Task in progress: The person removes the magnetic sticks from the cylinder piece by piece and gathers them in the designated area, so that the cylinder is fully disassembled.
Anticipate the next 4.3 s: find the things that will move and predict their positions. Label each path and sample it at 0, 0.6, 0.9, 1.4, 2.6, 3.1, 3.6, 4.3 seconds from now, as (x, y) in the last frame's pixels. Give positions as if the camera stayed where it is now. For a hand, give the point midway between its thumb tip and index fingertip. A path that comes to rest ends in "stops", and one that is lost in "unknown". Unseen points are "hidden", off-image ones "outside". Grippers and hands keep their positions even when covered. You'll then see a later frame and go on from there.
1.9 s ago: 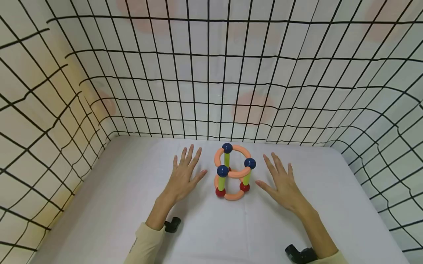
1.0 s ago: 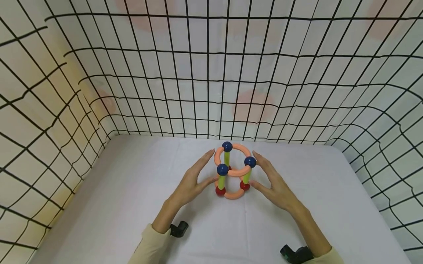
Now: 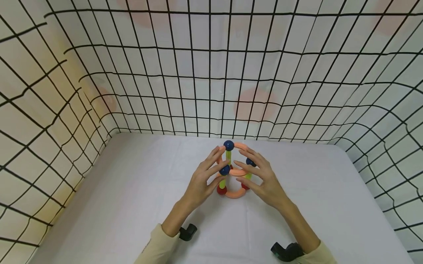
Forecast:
right hand: (239, 172) (238, 175) (238, 175) (238, 175) (239, 177) (239, 174) (240, 173) (250, 162)

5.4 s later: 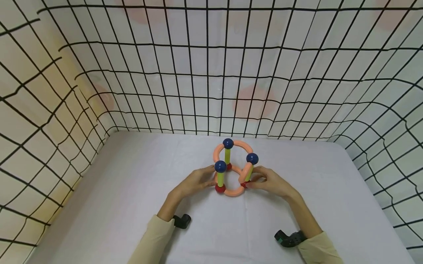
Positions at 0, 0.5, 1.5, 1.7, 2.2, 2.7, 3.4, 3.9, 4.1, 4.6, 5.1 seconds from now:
curved peach magnetic stick: (245, 172) (245, 172) (253, 165) (253, 164) (255, 159) stops
curved peach magnetic stick: (216, 153) (216, 153) (220, 161) (221, 162) (228, 169) (230, 170) (231, 171) hidden hidden hidden hidden
blue magnetic ball: (221, 166) (220, 167) (233, 171) (235, 172) (244, 173) stops
straight green magnetic stick: (221, 180) (220, 180) (232, 183) (235, 184) (243, 185) stops
left hand: (221, 174) (222, 178) (226, 190) (228, 192) (233, 203) (220, 177) (241, 173) stops
right hand: (249, 179) (247, 181) (252, 171) (251, 170) (253, 168) (269, 155) (248, 174) stops

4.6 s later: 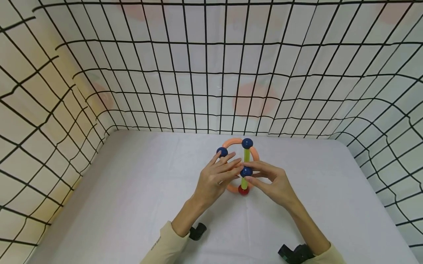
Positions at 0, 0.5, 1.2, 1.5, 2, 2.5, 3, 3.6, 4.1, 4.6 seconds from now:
curved peach magnetic stick: (255, 154) (255, 154) (255, 154) (255, 155) (255, 154) (255, 155) (269, 152) (294, 155) (293, 163) (293, 164)
left hand: (243, 171) (242, 170) (248, 148) (251, 144) (254, 144) (252, 144) (252, 143) (252, 143) (251, 143) (248, 142)
right hand: (249, 172) (248, 171) (260, 153) (258, 153) (257, 153) (257, 154) (271, 151) (294, 154) (294, 162) (294, 162)

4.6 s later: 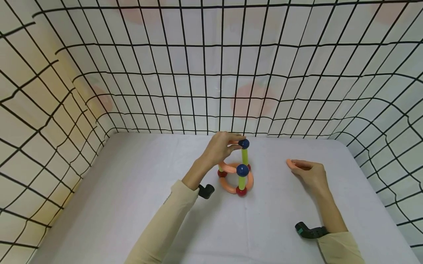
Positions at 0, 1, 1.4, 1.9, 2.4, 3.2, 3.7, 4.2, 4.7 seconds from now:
left hand: (246, 143) (248, 143) (248, 144) (248, 141) (222, 135) (225, 163) (227, 163) (227, 162) (220, 153)
right hand: (294, 163) (292, 163) (292, 164) (291, 159) (273, 154) (247, 190) (245, 190) (246, 188) (250, 173)

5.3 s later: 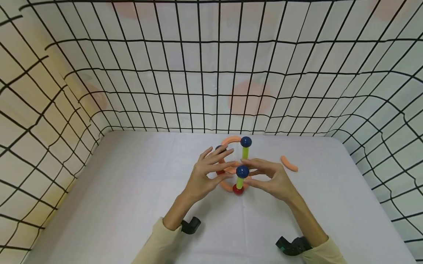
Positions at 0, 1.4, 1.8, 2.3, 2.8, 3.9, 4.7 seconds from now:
curved peach magnetic stick: (227, 168) (226, 165) (227, 165) (225, 164) (224, 163) (220, 162) (217, 163)
left hand: (237, 169) (238, 173) (237, 172) (236, 172) (236, 171) (239, 170) (244, 173)

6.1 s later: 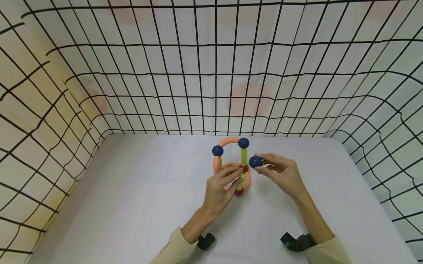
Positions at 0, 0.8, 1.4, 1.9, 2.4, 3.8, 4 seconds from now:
blue magnetic ball: (255, 162) (261, 140) (259, 137) (259, 137) (258, 141) stops
left hand: (247, 174) (246, 177) (246, 177) (246, 177) (246, 176) (243, 186) (242, 187)
right hand: (259, 164) (264, 139) (262, 136) (263, 137) (267, 141) (249, 180) (252, 182)

